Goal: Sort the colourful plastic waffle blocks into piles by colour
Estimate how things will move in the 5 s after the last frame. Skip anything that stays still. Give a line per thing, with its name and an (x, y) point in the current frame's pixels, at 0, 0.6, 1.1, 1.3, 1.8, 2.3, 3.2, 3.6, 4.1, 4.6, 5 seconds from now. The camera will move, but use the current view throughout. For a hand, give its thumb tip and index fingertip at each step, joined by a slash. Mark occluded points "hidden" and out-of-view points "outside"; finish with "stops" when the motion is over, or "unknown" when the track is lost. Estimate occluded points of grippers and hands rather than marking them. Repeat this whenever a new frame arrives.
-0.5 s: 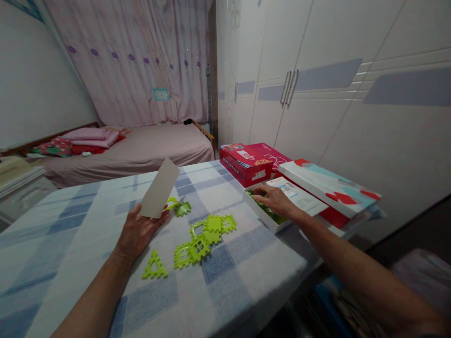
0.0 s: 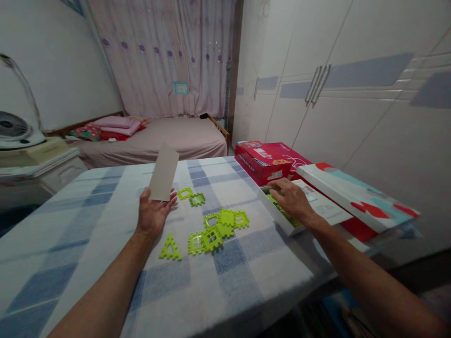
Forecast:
small bunch of green waffle blocks: (218, 228) (218, 228) (218, 228) (218, 228) (218, 228) (219, 226) (214, 217) (271, 189) (284, 203) (286, 204) hidden
green square frame waffle block: (185, 193) (185, 193) (181, 194) (184, 195) (272, 190) hidden hidden hidden hidden hidden hidden
darker green square waffle block: (197, 199) (197, 199) (182, 196) (185, 197) (274, 192) hidden hidden hidden hidden hidden hidden
right hand: (271, 191)/(268, 187) (195, 205)/(198, 197) (180, 201)/(178, 190) (182, 201)/(182, 194) (268, 194)/(266, 185) (232, 236)/(228, 207) (215, 228)/(211, 207) (266, 198)/(267, 182) (280, 197)/(284, 188) (289, 190)/(284, 189) (287, 186)/(284, 183)

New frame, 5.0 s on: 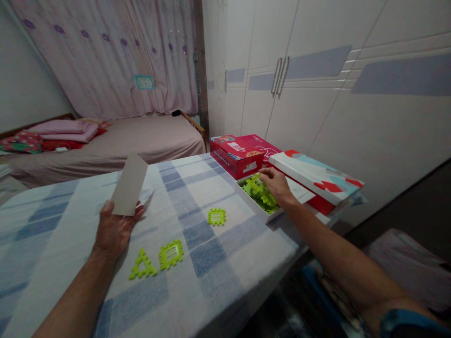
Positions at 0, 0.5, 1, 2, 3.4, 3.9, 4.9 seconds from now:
green square window waffle block: (216, 217) (216, 217) (216, 217) (216, 217) (214, 217) (248, 181) hidden
right hand: (260, 176)/(258, 173) (266, 194)/(261, 193) (256, 180)/(254, 180) (257, 178)/(253, 179) (210, 226)/(208, 210) (243, 183)/(246, 175) (224, 215)/(218, 205)

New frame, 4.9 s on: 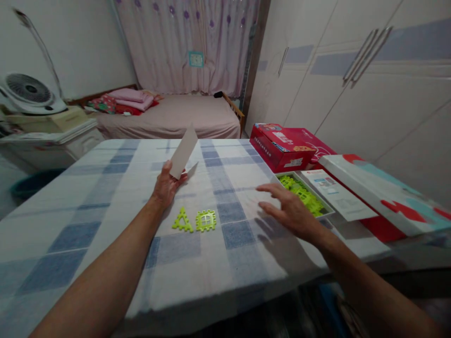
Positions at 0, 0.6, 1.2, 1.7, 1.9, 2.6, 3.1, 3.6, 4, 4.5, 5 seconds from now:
white printed cardboard lid: (183, 152) (185, 152) (185, 153) (186, 152) (185, 152) (200, 151) (214, 159) (224, 164) (244, 186) (255, 212) (262, 223)
green triangular waffle block: (183, 222) (183, 222) (171, 219) (240, 189) (296, 174) hidden hidden hidden hidden hidden hidden
green square window waffle block: (206, 221) (193, 218) (174, 216) (245, 187) (301, 171) hidden hidden hidden hidden hidden hidden
left hand: (170, 161)/(179, 162) (172, 160)/(181, 163) (172, 162)/(180, 162) (175, 162)/(181, 162) (175, 161)/(181, 162) (188, 165)/(193, 166) (202, 171)/(207, 172) (209, 176)/(214, 175) (226, 198)/(228, 185) (235, 225)/(243, 199) (238, 230)/(245, 197)
right hand: (263, 203)/(257, 191) (189, 225)/(191, 208) (171, 232)/(177, 210) (243, 201)/(240, 182) (293, 181)/(292, 162) (306, 204)/(304, 183) (303, 185)/(295, 181) (300, 183)/(294, 182) (284, 204)/(290, 172) (276, 239)/(267, 195) (288, 249)/(279, 209)

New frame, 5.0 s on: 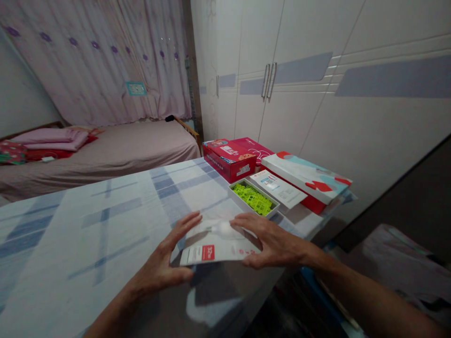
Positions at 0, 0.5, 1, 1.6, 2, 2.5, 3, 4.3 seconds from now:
white printed cardboard lid: (218, 243) (248, 191) (248, 193) (254, 194) stops
left hand: (191, 264)/(199, 221) (182, 229)/(187, 219) (185, 231)/(189, 223) (182, 229)/(185, 223) (217, 205)/(211, 198) (234, 183)/(228, 182) (239, 183)/(236, 179) (226, 185)/(222, 181)
right hand: (247, 259)/(233, 221) (250, 202)/(261, 192) (247, 199)/(255, 188) (223, 215)/(218, 206) (264, 214)/(278, 191) (260, 216)/(279, 195) (260, 219)/(278, 198) (271, 219)/(272, 203)

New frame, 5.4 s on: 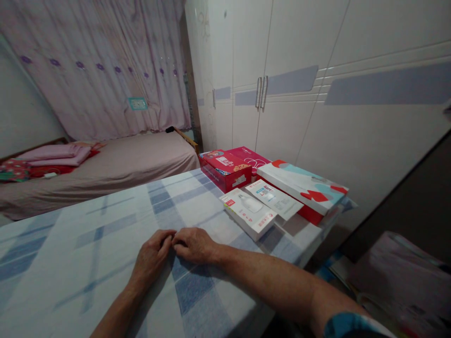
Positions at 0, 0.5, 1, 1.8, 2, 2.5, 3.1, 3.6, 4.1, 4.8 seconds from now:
left hand: (174, 236)/(177, 236) (173, 229)/(174, 223) (229, 209)/(232, 207) (229, 209)/(229, 201) (230, 208)/(231, 200) (152, 230)/(156, 226) (169, 238)/(174, 236) stops

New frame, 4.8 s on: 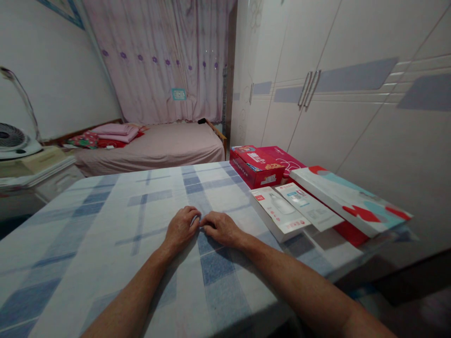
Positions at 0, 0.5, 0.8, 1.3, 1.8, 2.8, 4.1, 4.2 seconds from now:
white printed cardboard lid: (279, 208) (279, 208) (279, 208) (274, 185) (220, 213) (212, 211) stops
shallow white box: (278, 215) (278, 215) (278, 215) (278, 215) (278, 215) (237, 206) (48, 245) (28, 249)
heap of green waffle blocks: hidden hidden hidden (275, 211) (275, 211) (238, 204) (72, 246) (72, 246)
left hand: (198, 218)/(202, 217) (198, 218)/(202, 217) (198, 218)/(202, 216) (202, 215)/(205, 213) (210, 216)/(210, 224) (213, 214)/(227, 217) unknown
right hand: (205, 228)/(200, 227) (266, 217)/(268, 201) (278, 229)/(282, 213) (292, 217)/(286, 203) (254, 235)/(255, 219) (238, 237)/(245, 233) (203, 227)/(200, 217) (204, 228)/(199, 217)

